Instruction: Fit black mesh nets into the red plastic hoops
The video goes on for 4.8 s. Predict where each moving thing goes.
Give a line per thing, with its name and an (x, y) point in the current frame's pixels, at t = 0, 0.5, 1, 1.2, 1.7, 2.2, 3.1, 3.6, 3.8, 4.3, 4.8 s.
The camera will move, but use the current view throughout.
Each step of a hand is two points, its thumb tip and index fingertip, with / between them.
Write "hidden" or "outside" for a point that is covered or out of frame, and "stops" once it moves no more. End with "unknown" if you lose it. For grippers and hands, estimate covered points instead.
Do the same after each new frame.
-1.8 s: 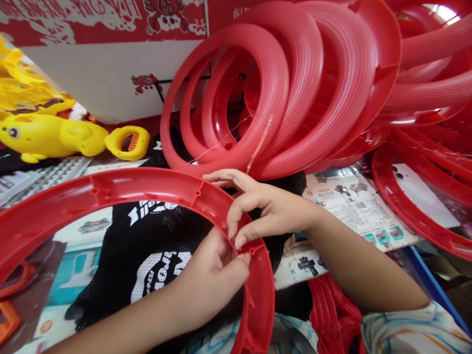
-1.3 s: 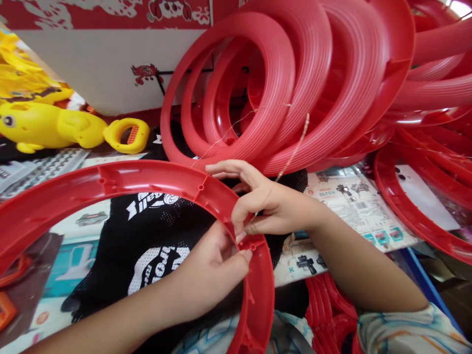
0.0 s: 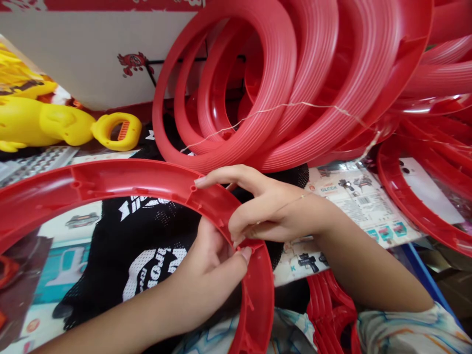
red plastic hoop half: (140, 177) (142, 173) (127, 174) (125, 172) (130, 168) (132, 171) (120, 174) (130, 170) (141, 170) (152, 177) (160, 176)
thin copper light wire: (336, 108) (356, 130) (357, 149) (324, 216) (340, 235) (332, 227) (340, 286) (345, 265) (341, 258) (347, 244) (345, 260)
left hand: (258, 240)/(237, 213) (256, 234)/(233, 194) (256, 233)/(236, 212) (255, 238)/(237, 210) (254, 235)/(240, 218) (260, 241)/(250, 221) (263, 256)/(255, 223) (258, 242)/(260, 211) (257, 242)/(254, 221) (267, 258)/(258, 221) (259, 258)/(258, 228)
right hand: (237, 233)/(238, 244) (238, 235)/(239, 240) (231, 237)/(226, 237) (230, 237)/(226, 244) (228, 226)/(229, 236) (230, 225)/(229, 239) (237, 227)/(236, 235) (244, 224)/(242, 233) (244, 227)/(244, 234) (238, 249)/(242, 251) (247, 254)/(258, 260)

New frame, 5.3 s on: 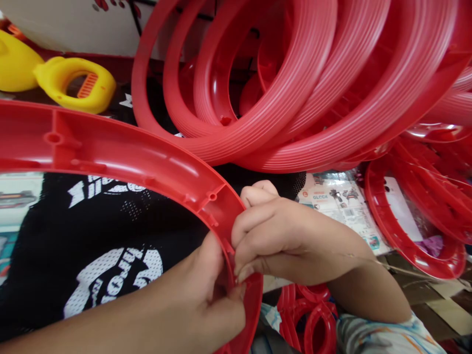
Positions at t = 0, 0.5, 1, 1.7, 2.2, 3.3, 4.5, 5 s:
red plastic hoop half: (133, 153) (131, 148) (117, 138) (126, 144) (130, 146) (99, 141) (76, 139) (120, 149)
thin copper light wire: (347, 257) (345, 259) (350, 268) (353, 265) (352, 274) (328, 299) hidden (318, 295)
left hand: (251, 285)/(260, 246) (247, 279)/(251, 243) (253, 289)/(251, 223) (257, 286)/(253, 221) (256, 271)/(245, 222) (241, 274)/(244, 235) (246, 264)/(239, 239) (237, 270)/(241, 230)
right hand: (236, 268)/(240, 278) (232, 247)/(237, 269) (231, 238)/(228, 246) (243, 248)/(235, 250) (239, 247)/(231, 244) (244, 243)/(234, 255) (236, 248)/(252, 263) (235, 237)/(250, 254)

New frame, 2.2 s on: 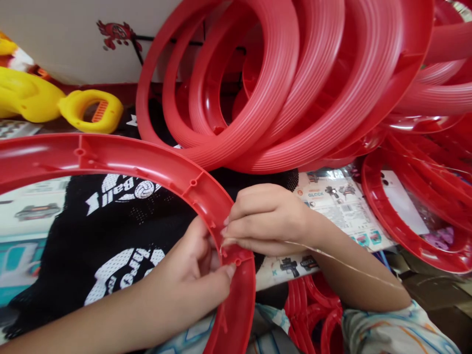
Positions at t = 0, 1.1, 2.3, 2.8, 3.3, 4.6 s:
red plastic hoop half: (133, 157) (109, 156) (91, 156) (125, 161) (152, 166) (145, 164)
thin copper light wire: (328, 256) (308, 280) hidden (299, 277) hidden (296, 202)
left hand: (246, 261)/(238, 219) (237, 268)/(239, 232) (240, 258)/(234, 236) (233, 264)/(237, 228) unknown
right hand: (229, 238)/(223, 238) (236, 237)/(228, 249) (228, 241)/(244, 255) (227, 232)/(243, 248) (229, 233)/(228, 238) (218, 224)/(219, 218)

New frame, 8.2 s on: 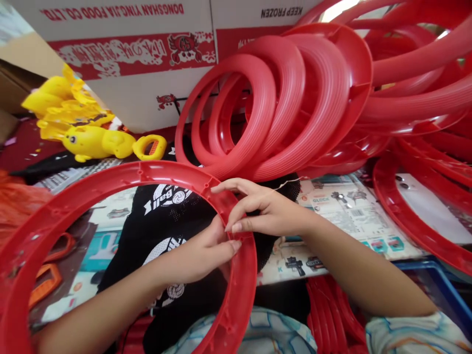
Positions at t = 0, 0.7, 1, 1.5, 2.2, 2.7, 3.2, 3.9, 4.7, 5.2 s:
red plastic hoop half: (140, 174) (150, 166) (144, 167) (152, 175) (144, 175) (154, 178) (160, 177) (162, 180) (153, 179) (143, 178)
thin copper light wire: (291, 182) (268, 207) (264, 201) (258, 193) (249, 198) (256, 202) (255, 198) (260, 195) (285, 229) (274, 255)
left hand: (241, 239)/(244, 219) (241, 248)/(248, 219) (239, 235)/(239, 205) (246, 263)/(249, 227) (239, 240)/(244, 214) (245, 257)/(253, 227) (248, 242)/(246, 222) (246, 252)/(246, 224) (245, 247)/(242, 217) (241, 249)/(239, 220)
right hand: (230, 229)/(230, 232) (225, 224)/(221, 225) (224, 221)/(224, 217) (221, 222)/(225, 221) (222, 219)/(220, 217) (224, 216)/(222, 221) (222, 210)/(223, 214) (222, 215)/(222, 216) (227, 223)/(224, 219) (226, 233)/(220, 231)

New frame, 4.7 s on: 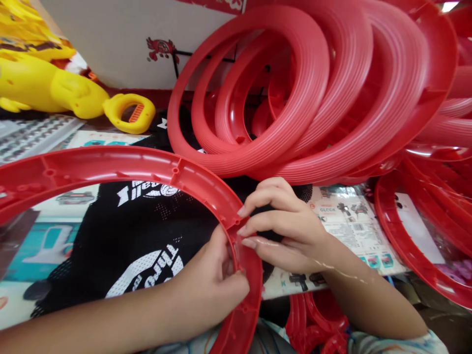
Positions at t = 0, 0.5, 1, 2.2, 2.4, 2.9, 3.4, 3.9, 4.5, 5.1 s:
red plastic hoop half: (140, 164) (124, 162) (148, 167) (161, 170) (160, 171) (161, 173) (167, 175) (164, 174) (161, 172) (155, 171)
thin copper light wire: (336, 270) (323, 308) (312, 306) (342, 272) (332, 274) (333, 267) (328, 277) (323, 278) (334, 261) (340, 271)
left hand: (256, 265)/(252, 226) (252, 268)/(251, 231) (249, 269)/(254, 236) (266, 284)/(260, 235) (261, 249)/(253, 224) (260, 270)/(252, 228) (252, 280)/(240, 230) (248, 276)/(236, 221) (249, 247)/(245, 221) (250, 269)/(249, 241)
right hand: (244, 241)/(242, 237) (243, 255)/(235, 251) (241, 243)/(229, 244) (243, 226)/(243, 230) (242, 226)/(242, 230) (239, 227)/(238, 227) (238, 227)/(235, 230) (237, 228)/(235, 231) (242, 224)/(242, 225) (242, 230)/(239, 236)

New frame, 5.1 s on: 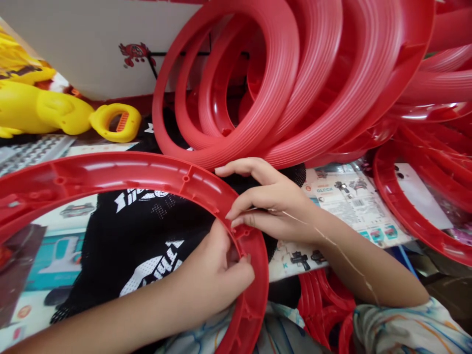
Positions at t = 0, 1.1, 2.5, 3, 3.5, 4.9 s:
red plastic hoop half: (140, 171) (132, 162) (110, 166) (114, 171) (112, 174) (137, 183)
thin copper light wire: (328, 241) (317, 215) (355, 192) (318, 184) (291, 178) (262, 143)
left hand: (249, 254)/(247, 228) (253, 247)/(253, 223) (253, 253)/(261, 230) (264, 259)/(266, 229) (246, 231)/(250, 214) (260, 250)/(264, 233)
right hand: (232, 216)/(230, 222) (235, 227)/(233, 225) (226, 229)/(226, 225) (226, 220)/(228, 218) (221, 224)/(222, 220) (225, 217)/(230, 219)

